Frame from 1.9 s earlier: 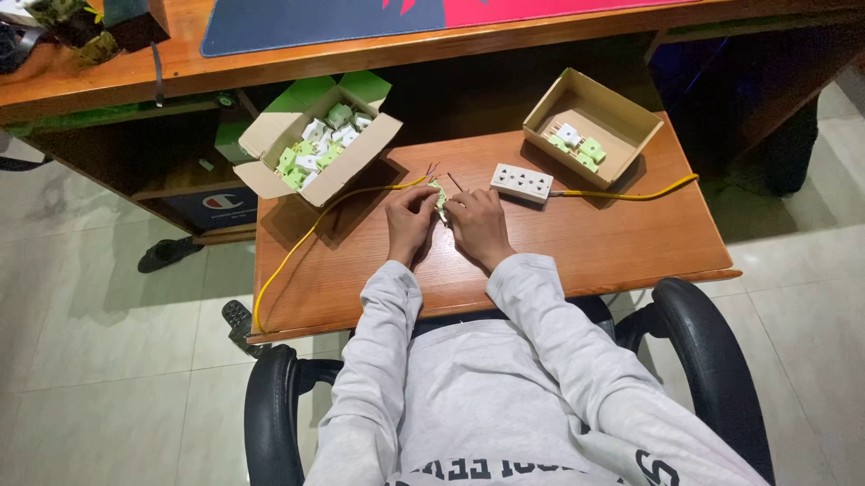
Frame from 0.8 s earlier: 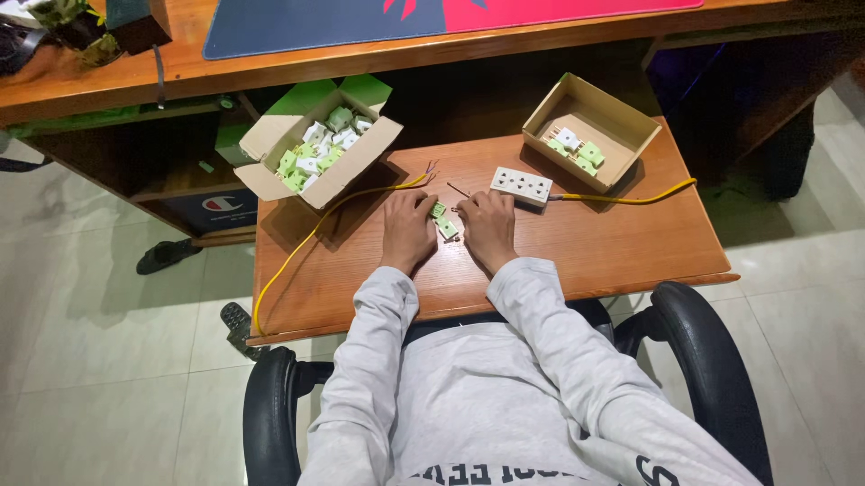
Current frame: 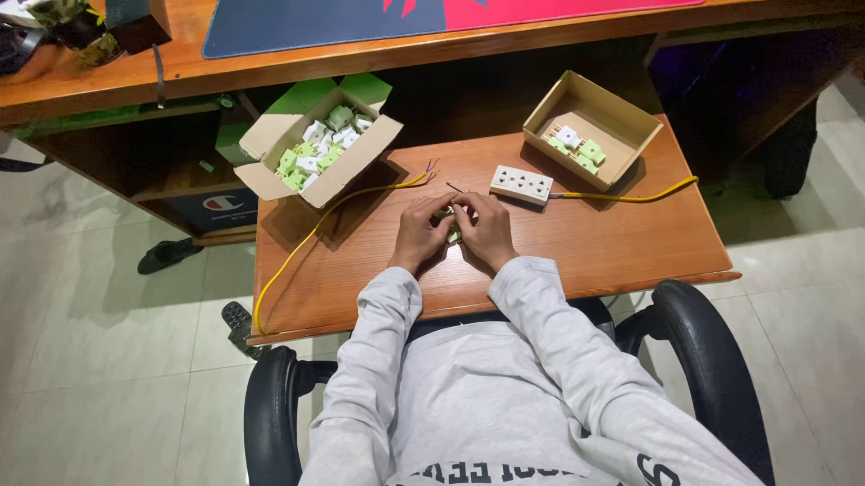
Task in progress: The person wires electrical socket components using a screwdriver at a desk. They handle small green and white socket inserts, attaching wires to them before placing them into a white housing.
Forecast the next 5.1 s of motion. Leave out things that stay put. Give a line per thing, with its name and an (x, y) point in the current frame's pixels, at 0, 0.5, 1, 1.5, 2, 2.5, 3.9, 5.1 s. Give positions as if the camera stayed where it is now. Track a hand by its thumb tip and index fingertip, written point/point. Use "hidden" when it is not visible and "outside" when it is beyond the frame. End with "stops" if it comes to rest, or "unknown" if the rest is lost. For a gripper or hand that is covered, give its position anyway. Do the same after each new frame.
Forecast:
left hand: (455, 220)/(459, 193) (450, 206)/(456, 201) (448, 208)/(448, 203) (443, 209)/(445, 198) (441, 209)/(449, 201) stops
right hand: (452, 206)/(452, 202) (457, 202)/(453, 201) (456, 203)/(450, 207) (461, 200)/(451, 202) (458, 202)/(450, 203) (446, 244)/(447, 237) (460, 201)/(455, 197) (456, 209)/(450, 209)

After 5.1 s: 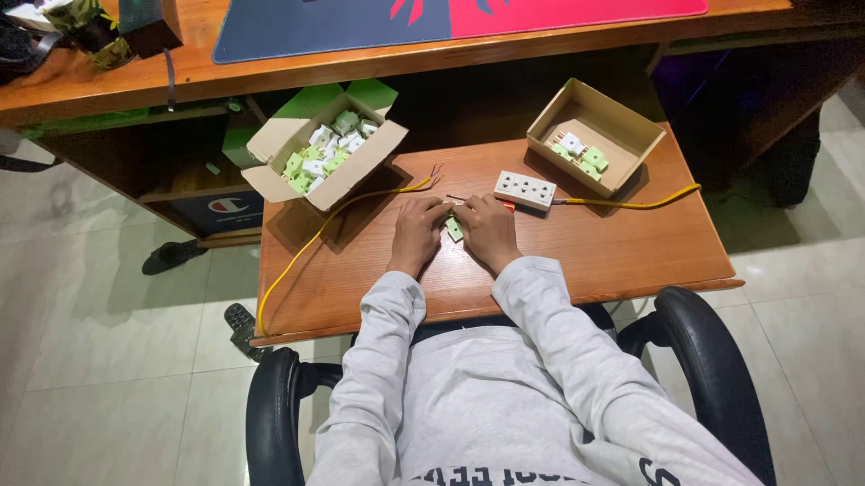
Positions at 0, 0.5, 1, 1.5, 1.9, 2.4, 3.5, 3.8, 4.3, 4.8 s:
left hand: (437, 216)/(453, 207) (439, 216)/(454, 207) (442, 219)/(452, 209) (449, 213)/(450, 209) (448, 217)/(451, 211) (456, 219)/(451, 203) (436, 221)/(450, 209) stops

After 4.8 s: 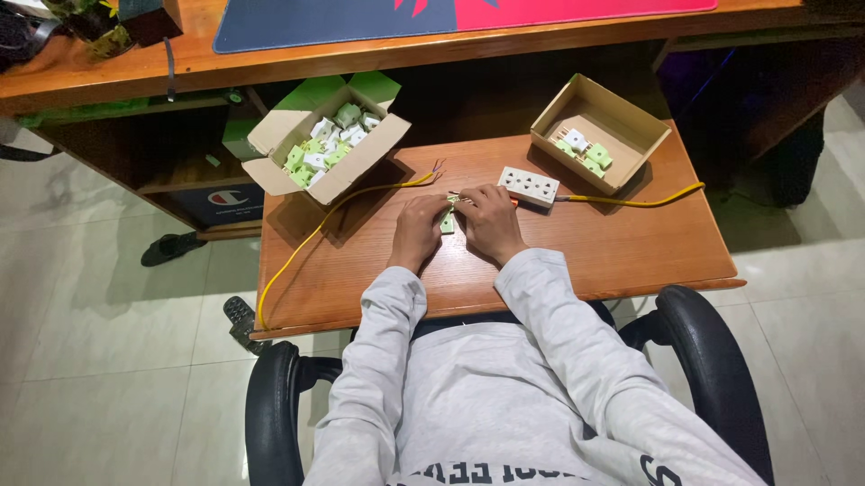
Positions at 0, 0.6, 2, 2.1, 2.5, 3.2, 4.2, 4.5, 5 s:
green plug body with metal prongs: (453, 200) (459, 204) (458, 203) (458, 202) (454, 205) (453, 210) (422, 193) (415, 190) (412, 191)
green plug cover half: (447, 224) (450, 206) (455, 199) (455, 199) (453, 203) hidden hidden hidden hidden
left hand: (440, 213)/(453, 205) (448, 235)/(462, 228) (444, 209)/(452, 195) (444, 208)/(452, 195) (447, 213)/(451, 194) (448, 217)/(452, 203) (422, 197)/(417, 186) (416, 197)/(410, 186) (415, 196)/(404, 178)
right hand: (467, 209)/(453, 206) (468, 202)/(456, 193) (470, 200)/(458, 192) (470, 201)/(458, 192) (460, 209)/(452, 196) (453, 213)/(452, 198) (435, 225)/(432, 196) (422, 230)/(425, 196) (422, 228)/(414, 210)

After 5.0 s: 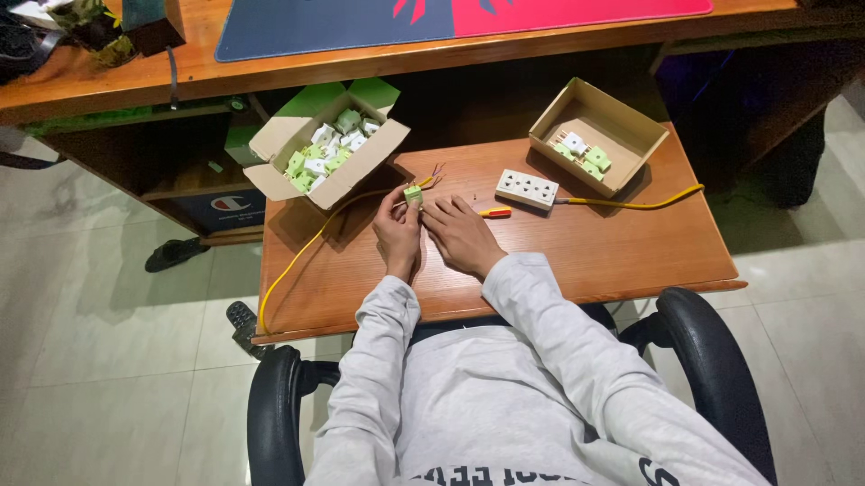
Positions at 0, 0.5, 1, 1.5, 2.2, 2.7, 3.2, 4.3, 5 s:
green plug body with metal prongs: (414, 196) (412, 195) (401, 193) (407, 194) (420, 194) (420, 195) (420, 195) (420, 195) (442, 201)
left hand: (417, 201)/(405, 184) (416, 202)/(405, 183) (407, 200)/(393, 182) (414, 203)/(398, 182) (425, 205)/(413, 184) (426, 205)/(414, 184) (425, 206)/(413, 184) (427, 206)/(413, 182) (449, 213)/(436, 189)
right hand: (424, 233)/(416, 215) (426, 230)/(431, 201) (423, 227)/(423, 198) (462, 210)/(463, 194) (458, 205)/(462, 210) (467, 206)/(465, 211) (454, 224)/(455, 224) (457, 206)/(457, 208) (446, 209)/(446, 209)

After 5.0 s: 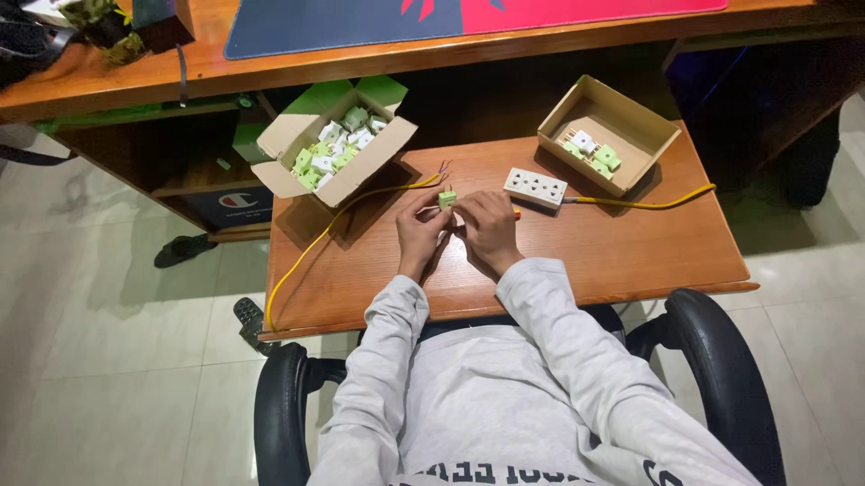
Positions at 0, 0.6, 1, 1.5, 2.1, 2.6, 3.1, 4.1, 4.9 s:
green plug body with metal prongs: (447, 198) (453, 201) (456, 205) (471, 202) (470, 203) (469, 204) stops
left hand: (454, 210)/(442, 187) (460, 217)/(449, 188) (461, 219)/(449, 189) (448, 212)/(449, 181) (453, 208)/(456, 202) (453, 202)/(442, 204) (447, 198)/(444, 199) (456, 204)/(457, 201) (460, 210)/(459, 198)
right hand: (451, 206)/(451, 206) (452, 207)/(455, 207) (452, 209)/(457, 193) (469, 204)/(470, 193) (467, 206)/(470, 195) (464, 208)/(466, 196) stops

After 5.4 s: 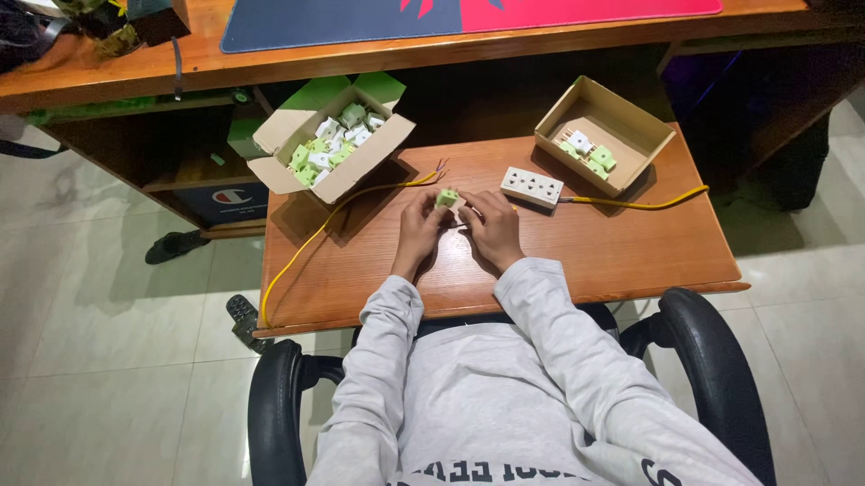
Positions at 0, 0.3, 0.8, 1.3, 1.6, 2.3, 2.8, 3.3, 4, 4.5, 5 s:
green plug body with metal prongs: (447, 198) (435, 194) (433, 195) (439, 198) (440, 198) (430, 196) (431, 193) (431, 192) (434, 192) stops
red and yellow screwdriver: (515, 209) (463, 217) (477, 221) (470, 217) (467, 220) (460, 215) (467, 218) (468, 219) (468, 218) (471, 215) (474, 214)
left hand: (450, 207)/(448, 194) (435, 197)/(433, 189) (437, 200)/(432, 192) (444, 205)/(436, 196) (444, 206)/(436, 197) (435, 203)/(426, 195) (435, 203)/(427, 194) (434, 201)/(427, 193) (437, 204)/(428, 195) stops
right hand: (459, 207)/(458, 194) (472, 221)/(467, 212) (484, 227)/(484, 223) (471, 228)/(472, 216) (471, 227)/(461, 224) (458, 231)/(457, 209) (459, 225)/(470, 214) (456, 225)/(478, 221) (459, 223)/(474, 213) (462, 219)/(477, 212) (467, 218)/(478, 210)

